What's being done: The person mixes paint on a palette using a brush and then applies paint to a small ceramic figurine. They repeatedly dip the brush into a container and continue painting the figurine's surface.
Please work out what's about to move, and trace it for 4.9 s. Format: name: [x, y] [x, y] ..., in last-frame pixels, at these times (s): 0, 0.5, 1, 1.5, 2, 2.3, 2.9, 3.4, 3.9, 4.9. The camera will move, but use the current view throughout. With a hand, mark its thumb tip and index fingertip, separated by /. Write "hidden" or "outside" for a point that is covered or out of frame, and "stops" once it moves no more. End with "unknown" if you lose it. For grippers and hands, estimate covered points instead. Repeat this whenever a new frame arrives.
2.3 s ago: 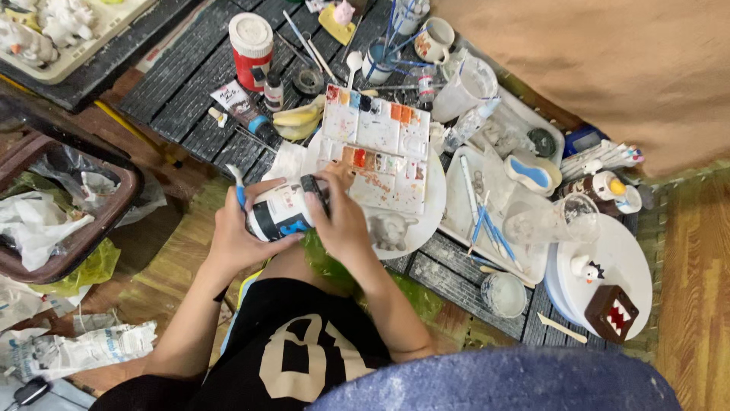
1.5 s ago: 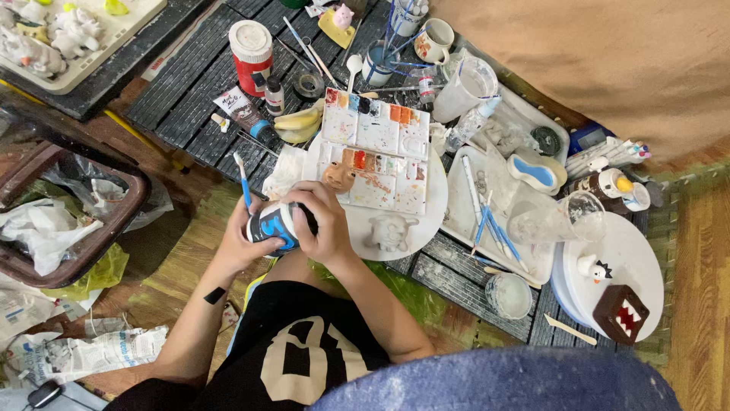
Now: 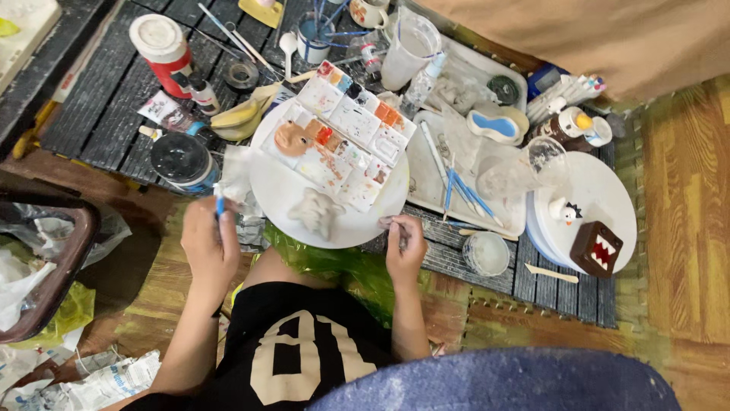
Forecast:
blue sculpting tool with white tip: [219, 208] [339, 248] [354, 236] [350, 237] [338, 241] [252, 255] [206, 208] [197, 210] [186, 219] [215, 200]
thin blue sculpting tool: [448, 191] [448, 191] [460, 185] [466, 197] [454, 186] [435, 187] stops
left hand: [225, 211]/[230, 206] [338, 265]/[338, 260] [347, 251]/[355, 258] [344, 247]/[355, 254] [331, 252]/[343, 258] [246, 260]/[263, 269] [231, 223]/[222, 207] [227, 219]/[215, 205] [210, 225]/[204, 215] [220, 215]/[225, 202]
right hand: [394, 223]/[395, 218] [424, 232]/[424, 228] [450, 207]/[464, 199] [445, 212]/[450, 206] [442, 202]/[450, 194] [458, 187]/[480, 174] [240, 247]/[222, 229] [238, 224]/[217, 211] [246, 257]/[238, 240] [410, 228]/[412, 228]

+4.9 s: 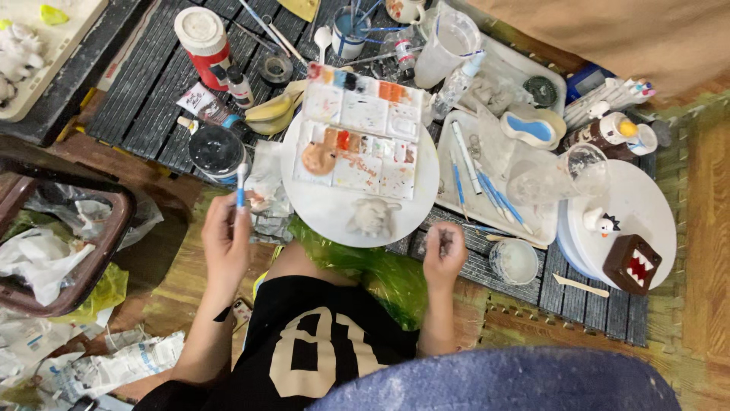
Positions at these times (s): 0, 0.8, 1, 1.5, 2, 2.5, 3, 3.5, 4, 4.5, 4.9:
blue sculpting tool with white tip: [241, 192] [275, 125] [277, 116] [274, 111] [272, 106] [266, 108] [263, 109] [267, 112] [265, 111] [263, 111] [259, 111]
dark blue paintbrush: hidden [381, 30] outside outside outside outside outside stops
left hand: [245, 207]/[250, 194] [276, 139]/[277, 124] [279, 129]/[282, 113] [277, 123]/[278, 110] [276, 119]/[277, 105] [271, 121]/[274, 110] [267, 123]/[274, 114] [270, 125]/[278, 115] [269, 124]/[277, 114] [267, 125]/[276, 115] [263, 125]/[272, 117]
right hand: [433, 228]/[436, 228] [384, 59]/[382, 39] [407, 2]/[406, 1] outside outside outside outside outside outside outside outside

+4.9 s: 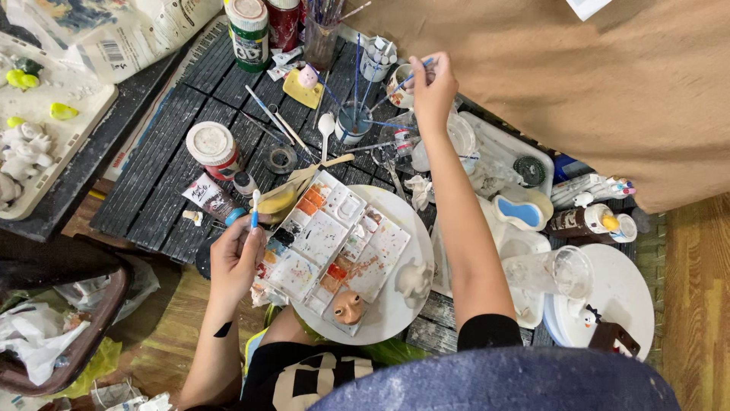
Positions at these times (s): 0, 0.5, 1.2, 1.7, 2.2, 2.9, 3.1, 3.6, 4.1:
blue sculpting tool with white tip: [254, 216] [213, 264] [229, 302] [229, 300] [243, 317] [325, 328] [324, 329] [324, 330] [319, 336]
blue fine paintbrush: [400, 86] [446, 112] [267, 311] [280, 320] [355, 345] [395, 333] [393, 330] [409, 328] [396, 345]
paint-stained white tissue: [266, 293] [266, 293] [254, 293] [250, 294] [252, 299] [253, 307] stops
left hand: [258, 230]/[267, 220] [217, 275]/[233, 273] [258, 308]/[242, 292] [257, 310]/[241, 293] [247, 327]/[260, 323] [320, 345]/[326, 351] [319, 348]/[325, 353] [321, 350]/[326, 350] [321, 344]/[322, 325]
right hand: [415, 58]/[421, 66] [447, 103]/[460, 97] [274, 335]/[264, 334] [274, 328]/[278, 327] [353, 347]/[360, 348] [396, 335]/[408, 342] [395, 334]/[407, 342] [412, 335]/[425, 342] [398, 349]/[413, 360]

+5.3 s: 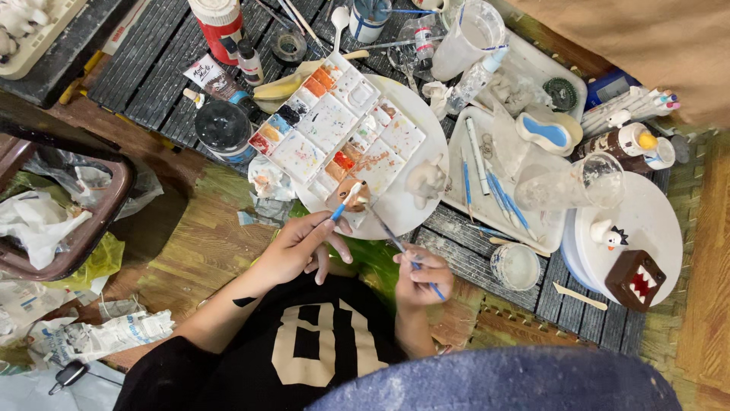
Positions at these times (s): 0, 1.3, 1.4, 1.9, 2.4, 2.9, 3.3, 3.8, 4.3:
blue sculpting tool with white tip: [341, 208] [312, 155] [319, 140] [325, 128] [370, 93] stops
blue fine paintbrush: [406, 253] [455, 215] [444, 222] [419, 234] [403, 254] [468, 247] [448, 237] [450, 219] [448, 220]
small grey ceramic figurine: [427, 182] [427, 182] [427, 182] [427, 182] [427, 182] [427, 182] [427, 182] [382, 208] [378, 210]
left hand: [327, 223]/[346, 233] [314, 166]/[315, 153] [321, 149]/[320, 123] [324, 141]/[313, 127] [302, 159]/[294, 152] [331, 229]/[331, 221] [331, 217]/[333, 214] [382, 244]/[367, 177] [374, 233]/[365, 191]
right hand: [406, 256]/[419, 268] [460, 227]/[468, 233] [447, 216]/[452, 221] [430, 236]/[441, 238] [415, 251]/[427, 251] [483, 247]/[476, 247] [456, 239]/[456, 236] [453, 217]/[445, 215] [448, 218]/[439, 216]

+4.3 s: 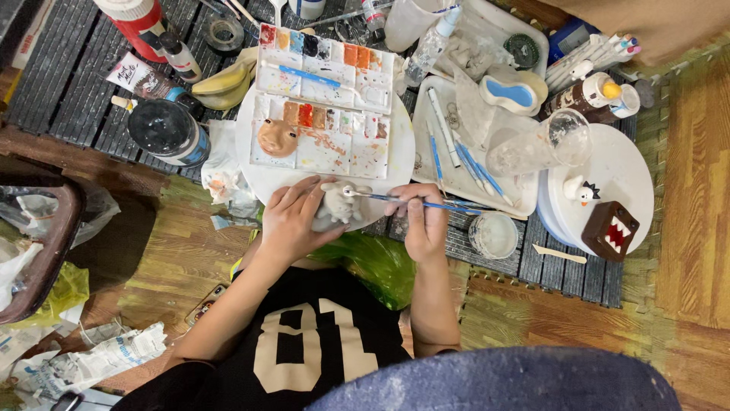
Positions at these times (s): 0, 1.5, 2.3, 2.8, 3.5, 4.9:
blue fine paintbrush: [415, 202] [419, 215] [420, 243] [402, 252] [392, 258] [421, 226]
left hand: [343, 225]/[326, 182] [341, 225]/[324, 185] [344, 225]/[329, 185] [336, 236]/[325, 192] [344, 245]/[340, 190] [338, 233]/[329, 175]
right hand: [414, 200]/[405, 199] [418, 212]/[412, 210] [418, 236]/[418, 233] [401, 250]/[398, 242] [382, 250]/[386, 245] [428, 225]/[418, 223]

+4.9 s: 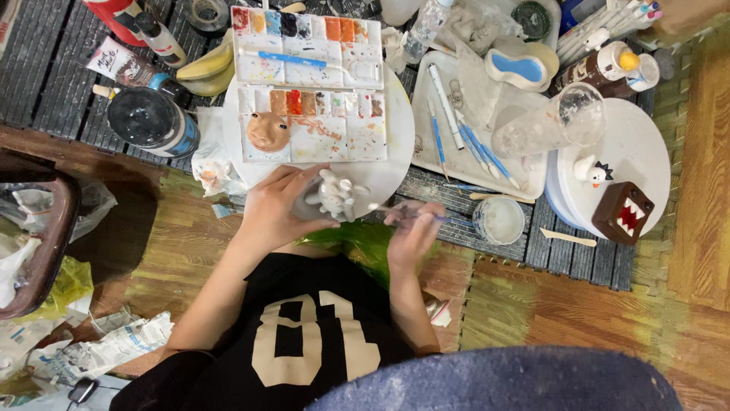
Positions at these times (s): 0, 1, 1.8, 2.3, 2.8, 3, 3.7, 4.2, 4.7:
blue fine paintbrush: [422, 216] [414, 212] [422, 225] [418, 186] [416, 190] [416, 192] [422, 213] [419, 207] [418, 200]
left hand: [335, 225]/[323, 164] [337, 222]/[319, 176] [338, 221]/[320, 178] [334, 206]/[322, 165] stops
right hand: [429, 215]/[419, 212] [413, 209]/[411, 206] [411, 220]/[417, 214] [423, 185]/[422, 180] [410, 186]/[413, 181] [414, 189]/[418, 188] [414, 208]/[407, 205] [407, 195]/[398, 192] [409, 193]/[402, 187]

